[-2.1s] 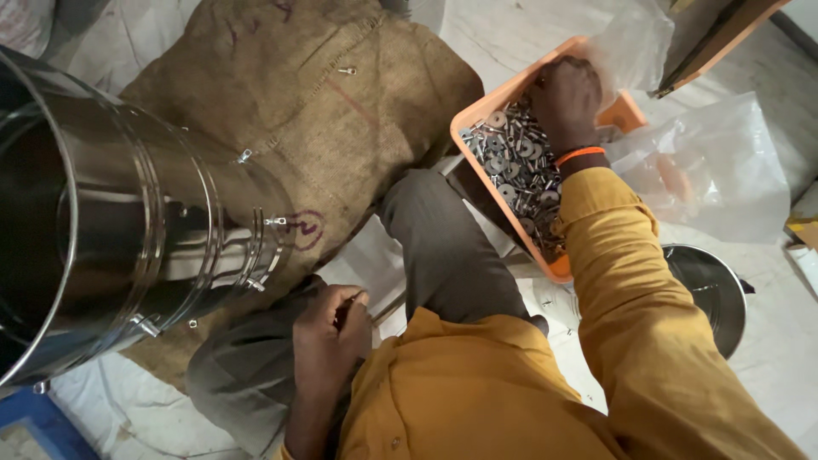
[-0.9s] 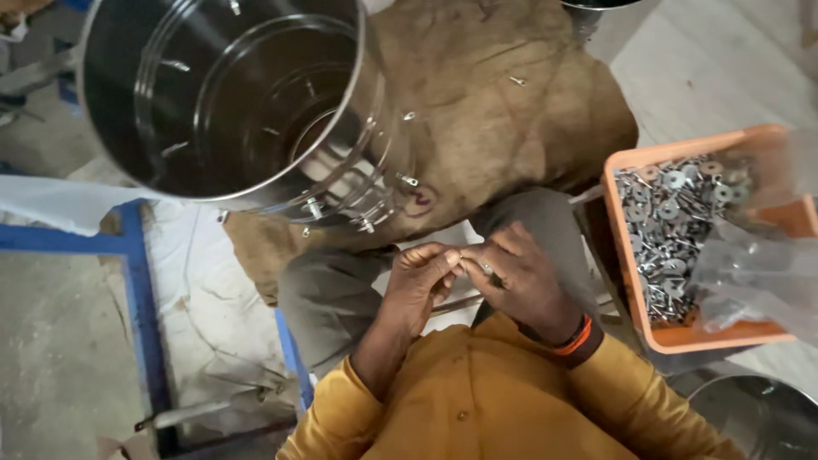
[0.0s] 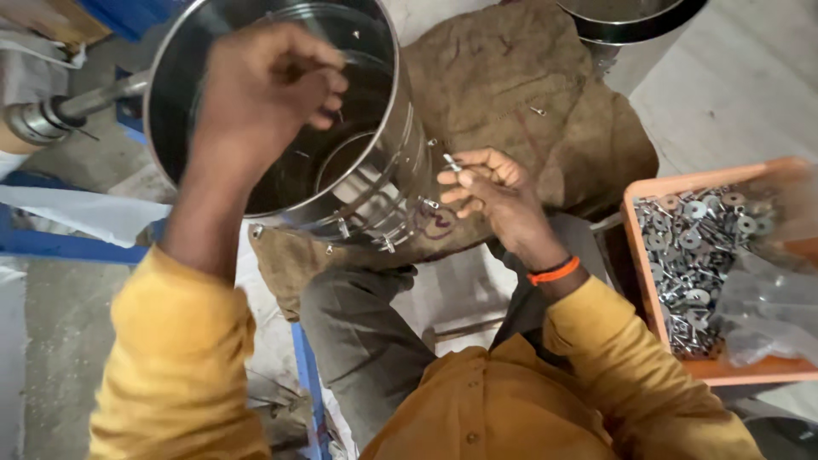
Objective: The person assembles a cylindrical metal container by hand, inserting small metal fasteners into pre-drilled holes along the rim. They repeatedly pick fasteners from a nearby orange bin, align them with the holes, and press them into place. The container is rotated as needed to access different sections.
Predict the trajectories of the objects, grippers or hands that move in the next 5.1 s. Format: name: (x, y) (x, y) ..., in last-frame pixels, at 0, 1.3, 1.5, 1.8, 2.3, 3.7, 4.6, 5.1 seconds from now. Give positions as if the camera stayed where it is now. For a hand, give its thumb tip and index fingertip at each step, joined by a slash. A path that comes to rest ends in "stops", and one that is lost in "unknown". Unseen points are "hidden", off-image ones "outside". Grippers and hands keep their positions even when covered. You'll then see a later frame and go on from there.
small metal pin fastener: (452, 162) hidden hidden hidden (418, 160) (416, 156) stops
left hand: (327, 83)/(335, 69) (369, 174)/(398, 152) (357, 186)/(396, 154) (384, 172)/(403, 160) (402, 159)/(415, 154) (395, 163)/(401, 143) (398, 158)/(397, 144) (397, 155)/(394, 137)
right hand: (464, 176)/(454, 160) (432, 164)/(438, 153) (428, 163)/(434, 153) (422, 164)/(422, 158) (426, 173)/(432, 167) (418, 157)/(432, 183) stops

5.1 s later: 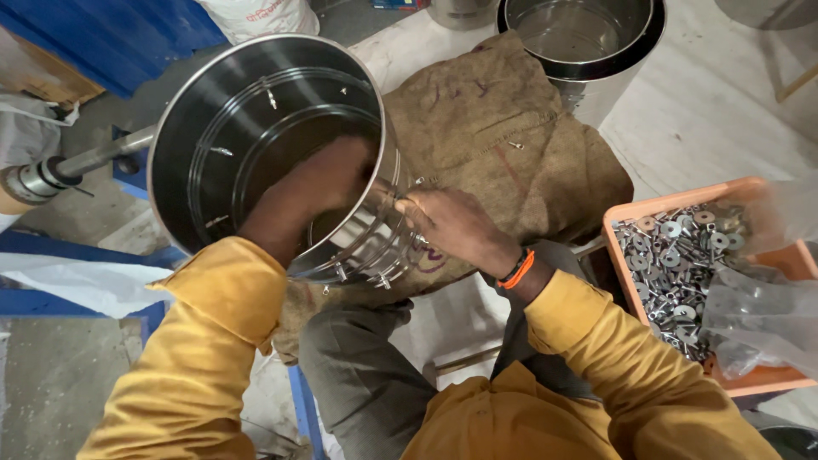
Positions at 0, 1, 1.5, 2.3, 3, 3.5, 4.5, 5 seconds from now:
large steel cylindrical container: (275, 157) (275, 157) (275, 157) (275, 157) (275, 157) (275, 157) (319, 173) (345, 183)
small metal pin fastener: (396, 199) (397, 203) (394, 206) (384, 209) (397, 207) (391, 210) (484, 167) (484, 167)
right hand: (399, 205)/(417, 221) (399, 201)/(406, 219) (405, 204)/(414, 218) (412, 213)/(423, 206) (405, 200)/(411, 217) (401, 201)/(410, 224) (523, 311)/(520, 308) (705, 256)/(711, 256)

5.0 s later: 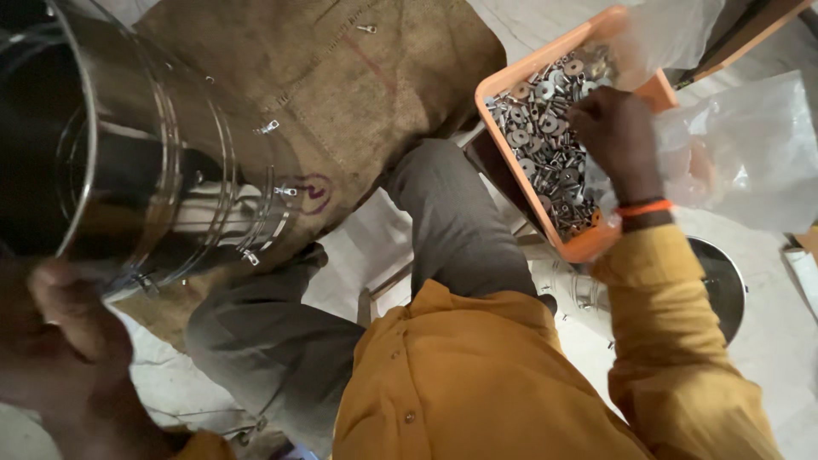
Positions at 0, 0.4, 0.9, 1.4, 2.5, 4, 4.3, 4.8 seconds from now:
large steel cylindrical container: (128, 153) (121, 148) (157, 155) stops
left hand: (11, 258)/(36, 262) (17, 272)/(41, 269) (125, 313)/(139, 294) (268, 281)/(261, 269) (331, 283)/(330, 275) (540, 382)/(526, 371) (509, 317)/(504, 310) (443, 238)/(448, 238)
right hand: (570, 111)/(575, 109) (538, 113)/(549, 110) (570, 94)/(560, 94) (583, 132)/(578, 134) (550, 118)/(559, 114) (564, 78)/(569, 75) (557, 77)/(562, 75) (508, 190)/(504, 187)

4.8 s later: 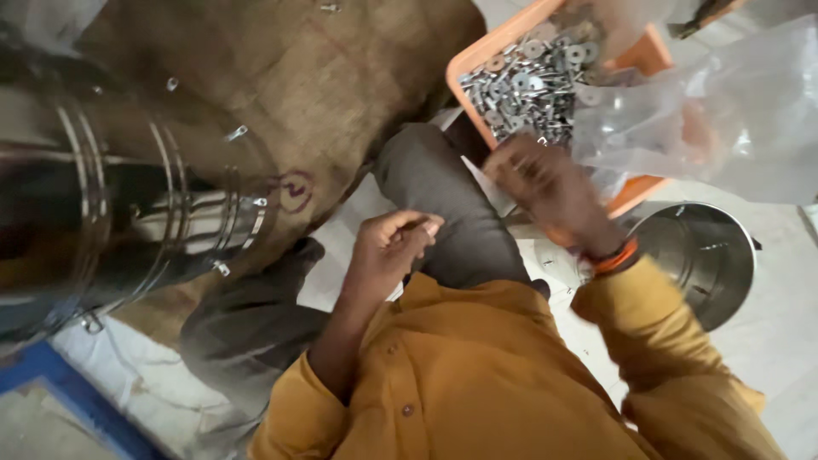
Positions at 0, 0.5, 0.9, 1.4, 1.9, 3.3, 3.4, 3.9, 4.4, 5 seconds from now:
left hand: (431, 226)/(438, 225) (406, 234)/(409, 237) (367, 248)/(375, 242) (365, 243)/(374, 262) (369, 239)/(374, 254) (477, 222)/(475, 224) (475, 215)/(473, 221) (470, 212)/(463, 224) (457, 220)/(462, 229) (461, 221)/(461, 237)
right hand: (500, 170)/(496, 167) (420, 252)/(417, 232) (510, 145)/(506, 120) (482, 138)/(473, 123) (486, 118)/(485, 99) (523, 246)/(528, 224) (518, 252)/(531, 223) (520, 261)/(520, 247) (516, 283)/(525, 265) (529, 286)/(529, 266)

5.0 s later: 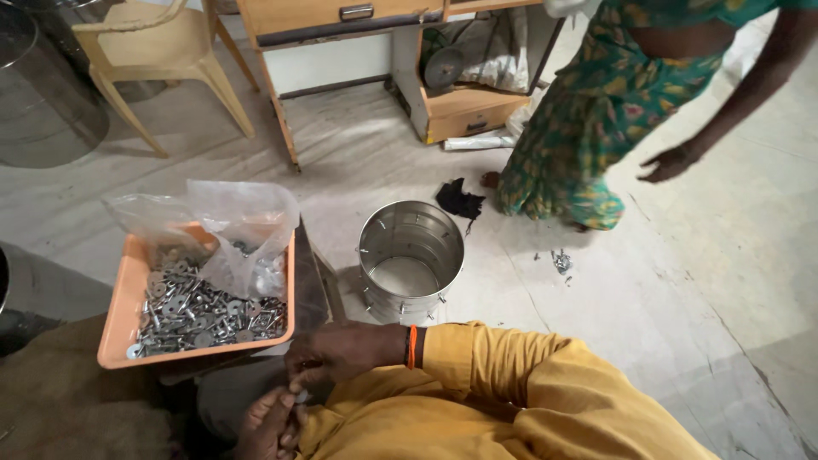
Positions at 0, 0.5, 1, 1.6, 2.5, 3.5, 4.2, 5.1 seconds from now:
round metal washer: (302, 396) (254, 434) outside outside outside outside hidden outside
left hand: (287, 395)/(301, 402) (247, 434)/(257, 453) outside outside outside outside outside outside
right hand: (300, 395)/(297, 382) (265, 445)/(240, 430) outside outside outside outside (203, 404)/(199, 399) (189, 334)/(179, 334)

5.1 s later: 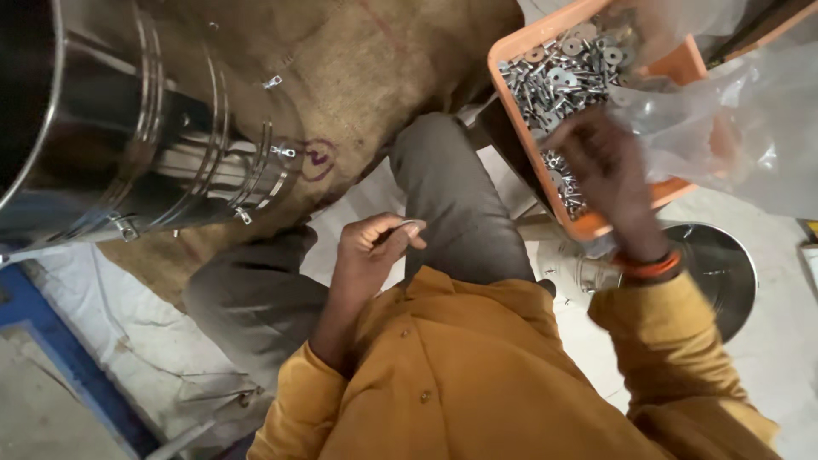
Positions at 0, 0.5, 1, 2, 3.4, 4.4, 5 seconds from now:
small metal pin fastener: (542, 141) (448, 192) (376, 229) (351, 231) (243, 128) (206, 131) (214, 120)
round metal washer: (412, 225) (383, 220) (328, 233) (340, 230) hidden hidden hidden
left hand: (413, 226)/(422, 224) (373, 222)/(394, 220) (325, 237)/(339, 240) (336, 236)/(333, 215) (291, 283)/(298, 267) outside (154, 95)/(164, 71)
right hand: (553, 141)/(551, 131) (455, 209)/(432, 160) (383, 246)/(358, 220) (358, 236)/(361, 230) (267, 134)/(269, 126) (216, 129)/(215, 124) (229, 128)/(230, 122)

